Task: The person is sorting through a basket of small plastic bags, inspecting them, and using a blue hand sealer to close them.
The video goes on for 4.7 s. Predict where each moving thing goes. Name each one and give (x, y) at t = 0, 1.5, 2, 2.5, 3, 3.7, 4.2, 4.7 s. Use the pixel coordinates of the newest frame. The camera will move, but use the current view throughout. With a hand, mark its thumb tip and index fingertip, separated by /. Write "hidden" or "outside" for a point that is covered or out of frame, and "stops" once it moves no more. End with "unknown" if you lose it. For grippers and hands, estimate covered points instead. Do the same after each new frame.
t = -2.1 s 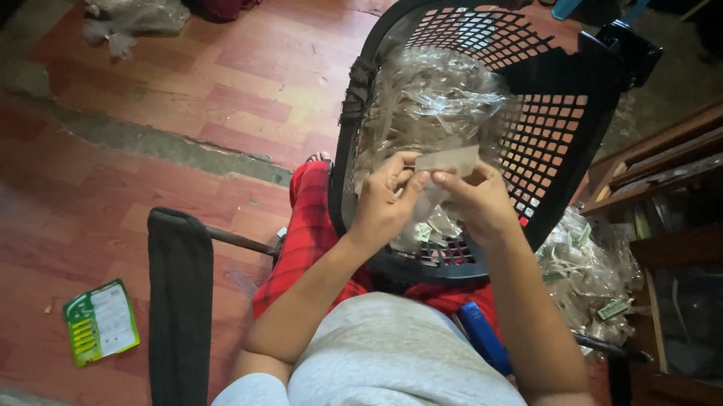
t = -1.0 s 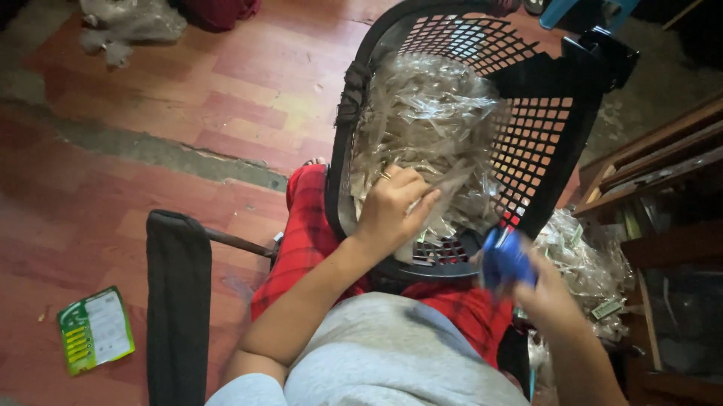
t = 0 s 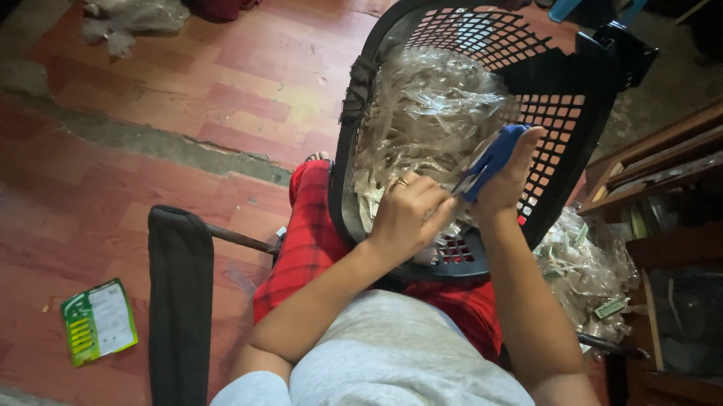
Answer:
blue stapler-like hand sealer: (493, 161) (472, 323) (482, 330) stops
black hole punch: (619, 54) (619, 54) (614, 47) (478, 175) (477, 195) (599, 46) (625, 50) (625, 50)
bundle of small clear bags with header card: (448, 209) (431, 202) (438, 215) (440, 209) (439, 212) (438, 211) (577, 220) (692, 228)
left hand: (451, 201)/(444, 203) (421, 177)/(400, 202) (437, 198)/(401, 210) (426, 175)/(421, 203) (429, 177)/(408, 206) (430, 185)/(407, 211) (434, 192)/(442, 180) (414, 177)/(420, 171)
right hand: (540, 136)/(492, 165) (465, 316)/(476, 304) (582, 61)/(631, 54) (482, 176)/(471, 151) (484, 189)/(471, 176) (541, 62)/(596, 14) unknown

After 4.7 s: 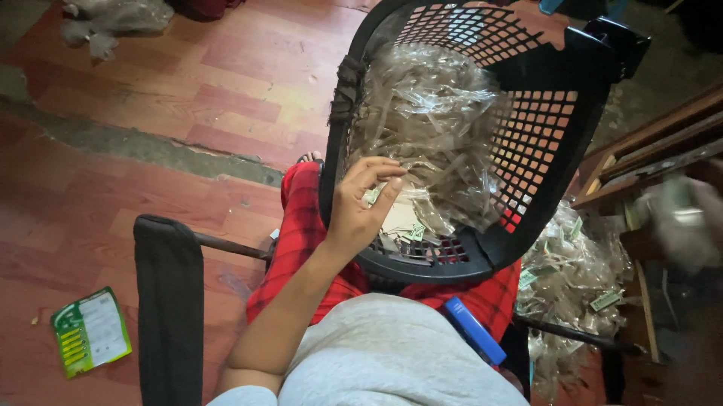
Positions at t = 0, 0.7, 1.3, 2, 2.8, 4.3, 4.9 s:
bundle of narrow clear plastic bags: hidden hidden hidden (451, 184) (428, 178) (445, 171) (455, 162)
left hand: (400, 178)/(405, 172) (398, 166)/(408, 159) (389, 168)/(397, 147) (406, 159)/(397, 135) (431, 174)/(425, 163) (436, 183)/(440, 173) (420, 170)/(421, 164)
right hand: (650, 169)/(654, 165) (417, 102)/(418, 102) (449, 141)/(447, 141) (450, 149)/(456, 143) (415, 168)/(424, 158) (475, 102)/(483, 73) (445, 135)/(454, 135)

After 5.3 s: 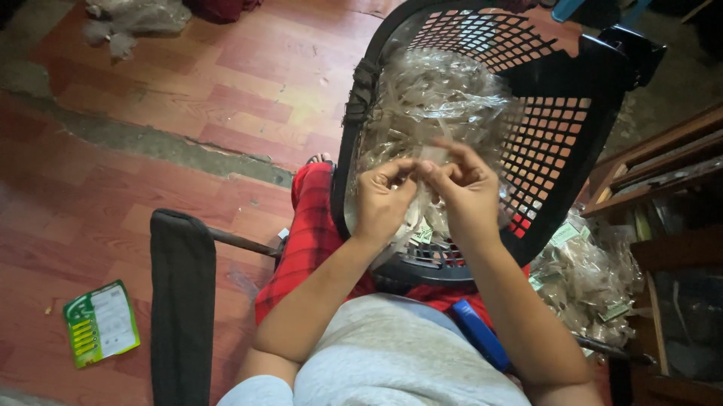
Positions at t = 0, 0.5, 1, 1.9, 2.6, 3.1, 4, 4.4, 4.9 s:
bundle of narrow clear plastic bags: (430, 180) (438, 183) (390, 170) (444, 192) (443, 179) (423, 180) (451, 184) (419, 185) (433, 190)
left hand: (419, 170)/(425, 166) (438, 178)/(439, 175) (398, 159)/(398, 157) (445, 195)/(452, 190) (434, 185)/(439, 184) (431, 176)/(431, 175) (443, 195)/(443, 194) (415, 168)/(417, 169) (429, 174)/(430, 178)
right hand: (421, 165)/(433, 148) (429, 160)/(433, 159) (429, 197)/(434, 187) (454, 147)/(459, 129) (473, 134)/(473, 137) (423, 163)/(428, 156) (483, 130)/(479, 134) (416, 179)/(435, 143) (431, 160)/(431, 165)

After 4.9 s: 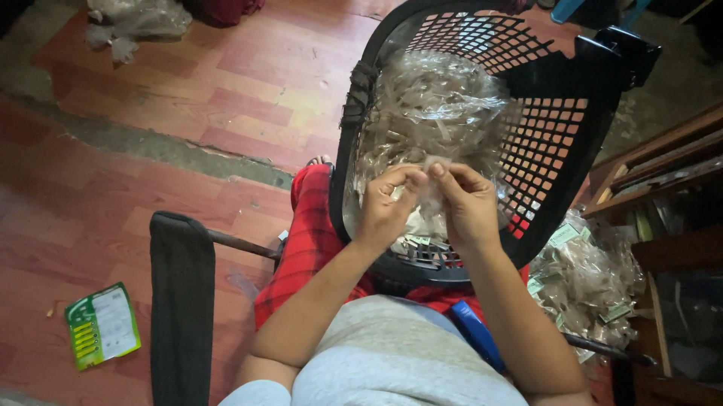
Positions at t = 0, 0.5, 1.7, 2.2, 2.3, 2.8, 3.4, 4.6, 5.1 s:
blue stapler-like hand sealer: (477, 335) (477, 335) (477, 335) (477, 335) (477, 335) (477, 335) (477, 335) (569, 150) (515, 166)
bundle of narrow clear plastic bags: (433, 194) (504, 196) (548, 220) (517, 223) (498, 229) (452, 222) (448, 217) (458, 225) (460, 220)
small paper header card: hidden hidden (442, 185) (444, 177) (442, 177) (445, 175) (452, 177) (466, 191) (470, 191)
left hand: (428, 178)/(429, 182) (416, 183)/(426, 186) (437, 187)/(447, 180) (440, 186)/(438, 170) (444, 184)/(443, 162) (440, 171)/(446, 157) (461, 190)/(451, 174) (464, 198)/(446, 207) (466, 201)/(454, 207)
right hand: (430, 164)/(431, 168) (551, 161)/(544, 164) (606, 176)/(589, 184) (551, 178)/(543, 184) (512, 174)/(509, 182) (450, 181)/(498, 146) (454, 178)/(461, 187) (543, 134)/(541, 115) (567, 138)/(503, 166)

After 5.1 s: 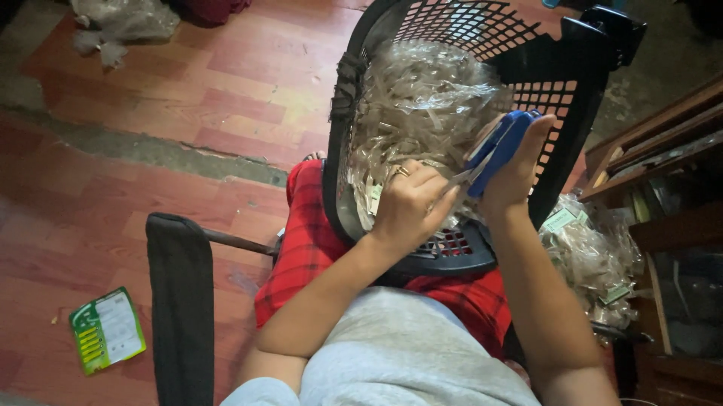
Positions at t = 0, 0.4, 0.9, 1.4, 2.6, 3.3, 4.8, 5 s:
blue stapler-like hand sealer: (498, 151) (577, 167) (472, 319) (484, 332) stops
bundle of narrow clear plastic bags: (450, 209) (443, 216) (450, 204) (426, 271) stops
small paper header card: (459, 179) (449, 174) (452, 243) (454, 306) stops
bunch of loose clear plastic bags: hidden hidden hidden hidden (428, 124) (447, 153) (424, 155) (424, 155)
left hand: (456, 190)/(444, 196) (450, 185)/(441, 187) (448, 203)/(440, 204) (421, 251)/(418, 230) (444, 140)/(456, 129) (462, 181)/(447, 216) (451, 169)/(447, 152) (452, 161)/(449, 154)
right hand: (551, 120)/(490, 152) (624, 156)/(554, 153) (475, 304)/(467, 290) (495, 203)/(496, 201) (508, 72)/(529, 40) (485, 117)/(483, 123) (457, 147)/(525, 97) (459, 147)/(520, 101)

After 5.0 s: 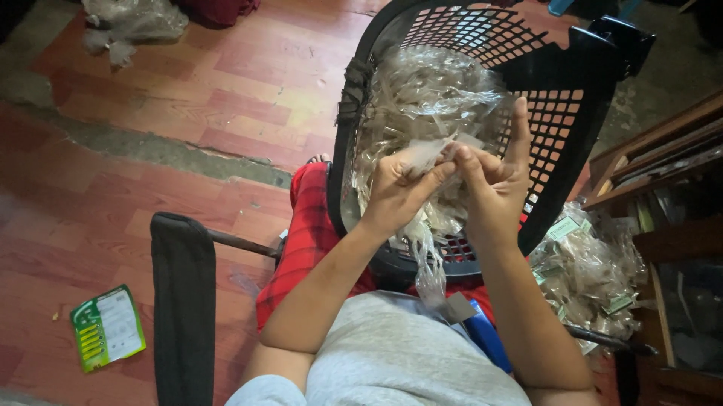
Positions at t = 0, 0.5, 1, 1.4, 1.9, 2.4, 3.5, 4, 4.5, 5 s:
bunch of loose clear plastic bags: (429, 158) (433, 159) (429, 157) (433, 161) (432, 161) (442, 158) (435, 151) (435, 153) (452, 157) (441, 162)
left hand: (457, 164)/(454, 157) (466, 185)/(464, 174) (434, 152)/(430, 147) (444, 158)/(442, 161) (452, 160)/(446, 160) (438, 167)/(439, 170) (445, 153)/(448, 159) (451, 161)/(443, 163) (421, 147)/(421, 149) (437, 157)/(439, 159)
right hand: (464, 151)/(525, 105) (447, 144)/(452, 139) (451, 146)/(471, 136) (441, 143)/(444, 139) (444, 145)/(447, 147) (419, 163)/(437, 151) (447, 138)/(450, 146) (431, 157)/(455, 117) (475, 142)/(478, 142) (440, 143)/(444, 146)

